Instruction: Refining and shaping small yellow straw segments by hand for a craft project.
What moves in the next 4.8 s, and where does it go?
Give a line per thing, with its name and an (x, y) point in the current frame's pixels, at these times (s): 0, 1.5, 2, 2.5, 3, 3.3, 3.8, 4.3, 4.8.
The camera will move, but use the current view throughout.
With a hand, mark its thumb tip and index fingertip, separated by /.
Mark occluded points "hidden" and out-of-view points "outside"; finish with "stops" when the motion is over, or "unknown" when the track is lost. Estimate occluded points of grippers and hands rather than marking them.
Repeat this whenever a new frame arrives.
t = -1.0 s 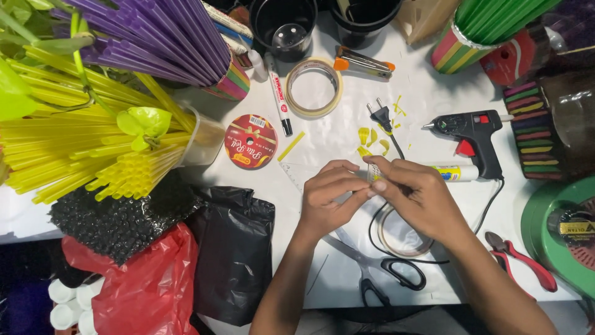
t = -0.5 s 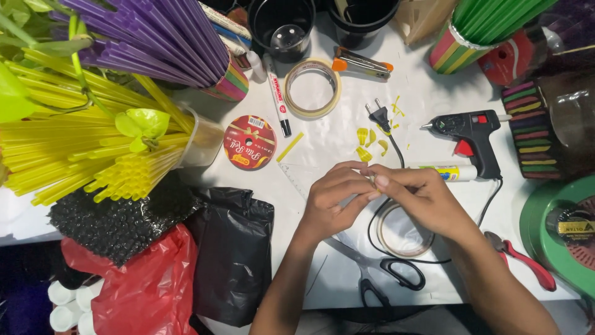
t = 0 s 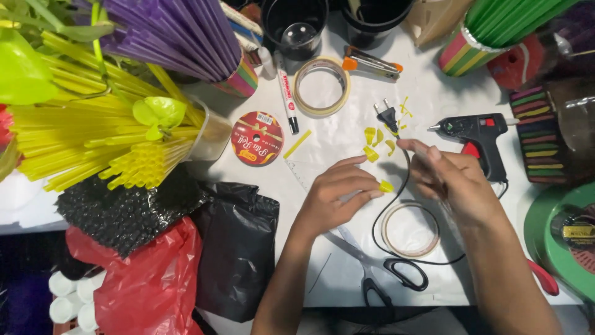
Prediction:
clear plastic ruler: (447, 214) (487, 218) stops
left hand: (380, 193)/(378, 191) (379, 183)/(377, 183) (375, 191)/(379, 189) (374, 189)/(382, 186) (382, 193)/(384, 189) (379, 187)/(380, 183) (378, 184)/(376, 173) (378, 182)/(376, 169) (376, 178)/(377, 168)
right hand: (429, 151)/(401, 147) (390, 186)/(386, 183) (414, 176)/(403, 165) (390, 191)/(390, 163) (390, 192)/(384, 184) (391, 192)/(386, 185) (399, 191)/(392, 188) (399, 179)/(390, 167) (395, 188)/(387, 182)

